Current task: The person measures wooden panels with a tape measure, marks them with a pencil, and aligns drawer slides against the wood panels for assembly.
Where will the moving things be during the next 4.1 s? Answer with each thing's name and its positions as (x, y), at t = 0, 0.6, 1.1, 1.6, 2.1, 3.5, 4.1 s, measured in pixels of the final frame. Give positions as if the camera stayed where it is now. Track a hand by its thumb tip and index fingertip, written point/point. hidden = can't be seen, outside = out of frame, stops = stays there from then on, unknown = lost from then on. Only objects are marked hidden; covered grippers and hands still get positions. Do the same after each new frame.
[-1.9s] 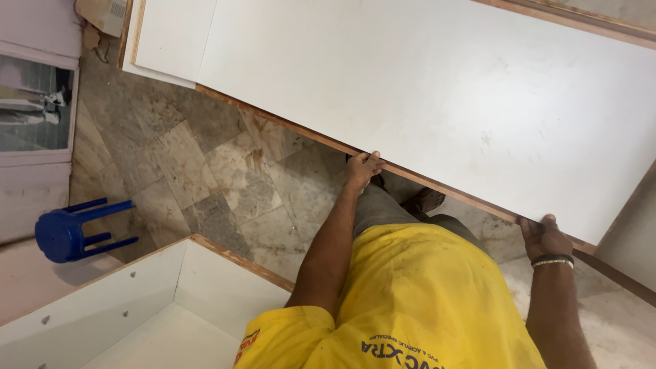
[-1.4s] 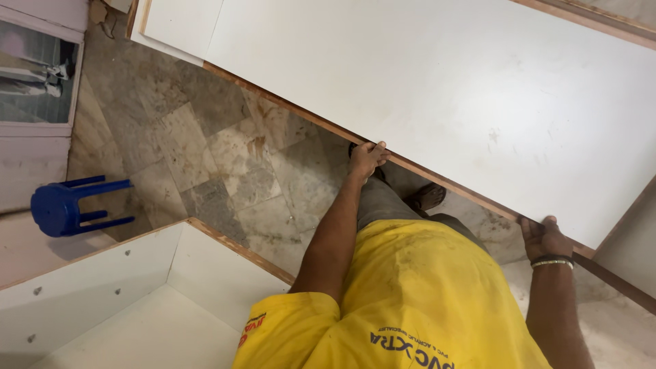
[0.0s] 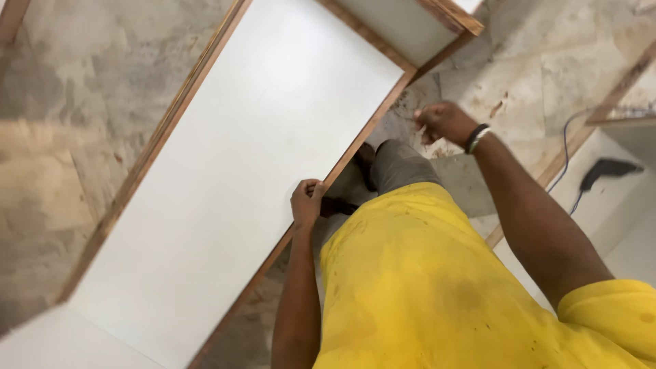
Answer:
blue tape measure: hidden (444, 5) outside (380, 171) (409, 166) (429, 137) (404, 152)
left hand: (319, 182)/(318, 183) (326, 172)/(327, 188) (376, 150)/(372, 146) (341, 178)/(338, 176) (304, 118)/(269, 107) (320, 147)/(295, 127) (318, 150)/(291, 133)
right hand: (418, 112)/(420, 127) (442, 24)/outside outside (382, 183)/(372, 161) (390, 148)/(402, 157) (411, 120)/(418, 137) (389, 145)/(391, 141)

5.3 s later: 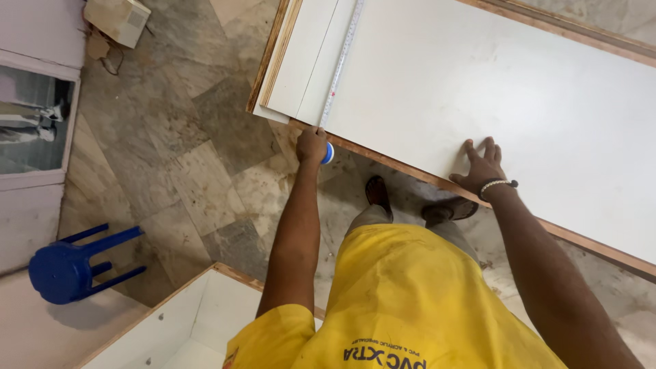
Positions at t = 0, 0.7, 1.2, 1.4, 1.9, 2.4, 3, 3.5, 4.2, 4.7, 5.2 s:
blue tape measure: (326, 153) (323, 149) (327, 148) (342, 157) (445, 250) (560, 362) outside outside outside outside outside
left hand: (322, 129)/(321, 134) (321, 125)/(319, 130) (322, 126)/(320, 131) (338, 132)/(337, 135) (474, 239)/(465, 249) outside/(571, 366) outside outside outside outside outside
right hand: (451, 180)/(469, 141) (452, 173)/(468, 140) (456, 169)/(470, 134) (446, 167)/(463, 136) (495, 241)/(484, 241) outside/(583, 367) outside outside outside outside outside

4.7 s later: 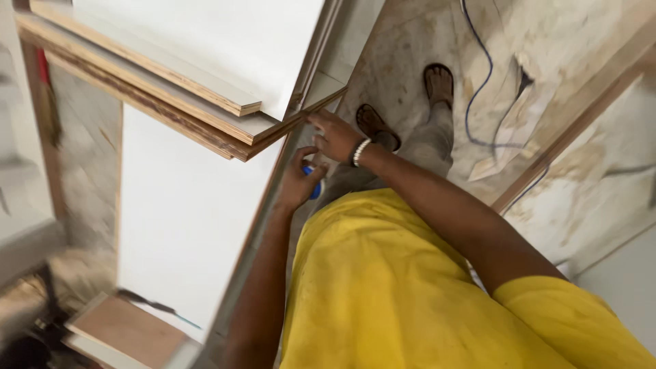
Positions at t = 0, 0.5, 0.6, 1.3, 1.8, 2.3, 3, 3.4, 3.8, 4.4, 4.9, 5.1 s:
blue tape measure: (312, 181) (342, 146) (344, 147) (336, 148) (339, 147) (341, 144) (342, 143) (358, 139) (366, 177) (377, 230) (339, 344) (315, 365)
metal drawer slide: hidden hidden hidden hidden hidden hidden hidden (331, 114) (334, 127) (318, 206) (275, 346) outside
left hand: (328, 165)/(317, 149) (343, 126)/(329, 125) (344, 126)/(330, 126) (338, 129)/(327, 130) (341, 129)/(332, 130) (344, 124)/(334, 124) (339, 123)/(332, 124) (343, 116)/(345, 129) (393, 143)/(376, 143) (375, 220)/(370, 220) (326, 342)/(328, 336) (302, 365)/(306, 359)
right hand: (315, 138)/(307, 114) (299, 107)/(298, 90) (296, 107)/(300, 85) (315, 91)/(321, 72) (312, 90)/(315, 77) (323, 85)/(332, 76) (322, 73)/(331, 65) (373, 137)/(375, 127) (398, 162)/(397, 146) (334, 221)/(331, 213) (276, 359)/(284, 350) outside/(266, 368)

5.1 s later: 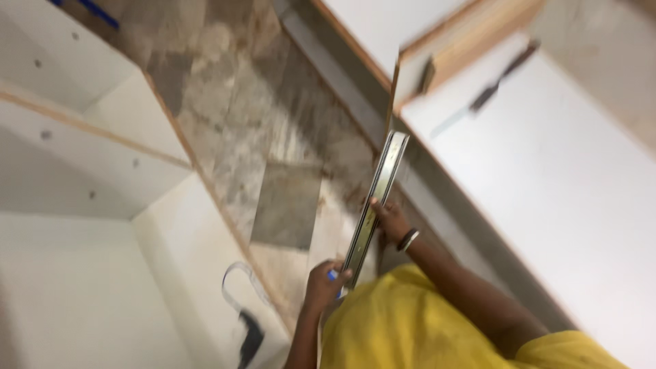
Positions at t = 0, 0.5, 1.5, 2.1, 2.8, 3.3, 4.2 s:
blue tape measure: (335, 282) (337, 150) outside outside outside outside outside
metal drawer slide: (373, 210) (383, 96) outside outside outside outside outside
left hand: (350, 272)/(344, 269) (347, 133)/(347, 139) outside outside outside outside outside
right hand: (374, 202)/(367, 206) (375, 47)/(379, 68) outside outside outside outside outside

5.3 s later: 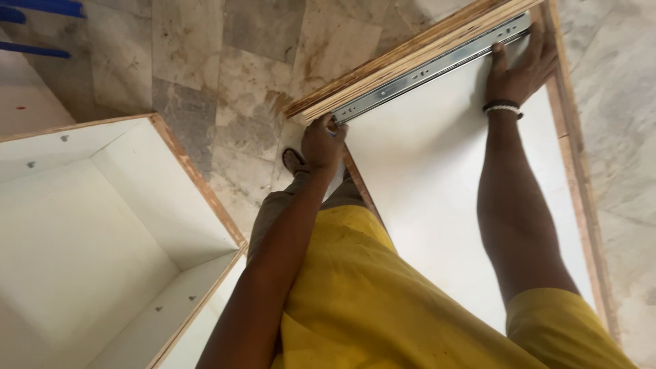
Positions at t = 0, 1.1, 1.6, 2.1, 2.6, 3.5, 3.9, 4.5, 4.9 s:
blue tape measure: (332, 133) hidden (321, 145) (324, 154) (328, 156) (399, 175) (402, 172) (347, 309) (347, 309)
metal drawer slide: (430, 70) (407, 99) (411, 94) (327, 216) stops
left hand: (346, 126)/(334, 117) (347, 152)/(339, 144) (342, 144)/(330, 136) (336, 139)/(323, 130) (334, 122)/(338, 140) (335, 154)/(341, 128) (389, 118)/(405, 98) (535, 151)/(558, 140) (525, 228)/(532, 221)
right hand: (495, 46)/(534, 25) (491, 74)/(530, 53) (487, 76)/(523, 54) (488, 69)/(510, 60) (308, 145)/(316, 128) (418, 180)/(424, 184) (422, 184)/(433, 187) (401, 133)/(423, 135) (390, 214)/(392, 197)

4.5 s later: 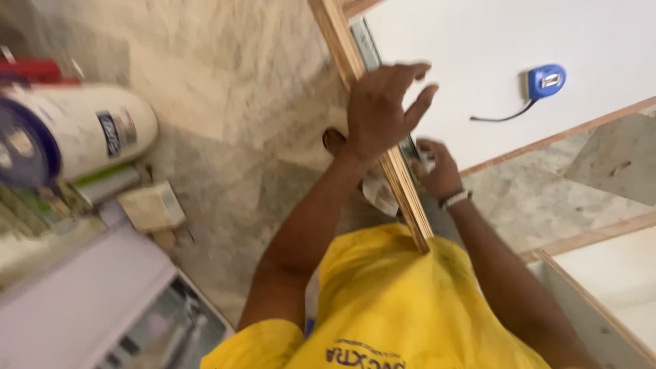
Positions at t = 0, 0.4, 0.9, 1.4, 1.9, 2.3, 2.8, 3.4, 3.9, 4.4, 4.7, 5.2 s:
metal drawer slide: (387, 97) (387, 97) (387, 97) (387, 97) (387, 97) (387, 97) (387, 97) (387, 97) (424, 122) (402, 94) (403, 99) (398, 104)
left hand: (435, 90)/(426, 69) (534, 84)/(527, 73) outside outside outside outside outside outside outside (655, 165)/(646, 140) outside/(645, 149) outside/(642, 149)
right hand: (414, 158)/(419, 138) (497, 195)/(479, 182) outside outside outside outside outside (647, 282)/(627, 273) (621, 239)/(605, 234) (628, 228)/(604, 221) (631, 228)/(605, 222) (624, 225)/(601, 221)

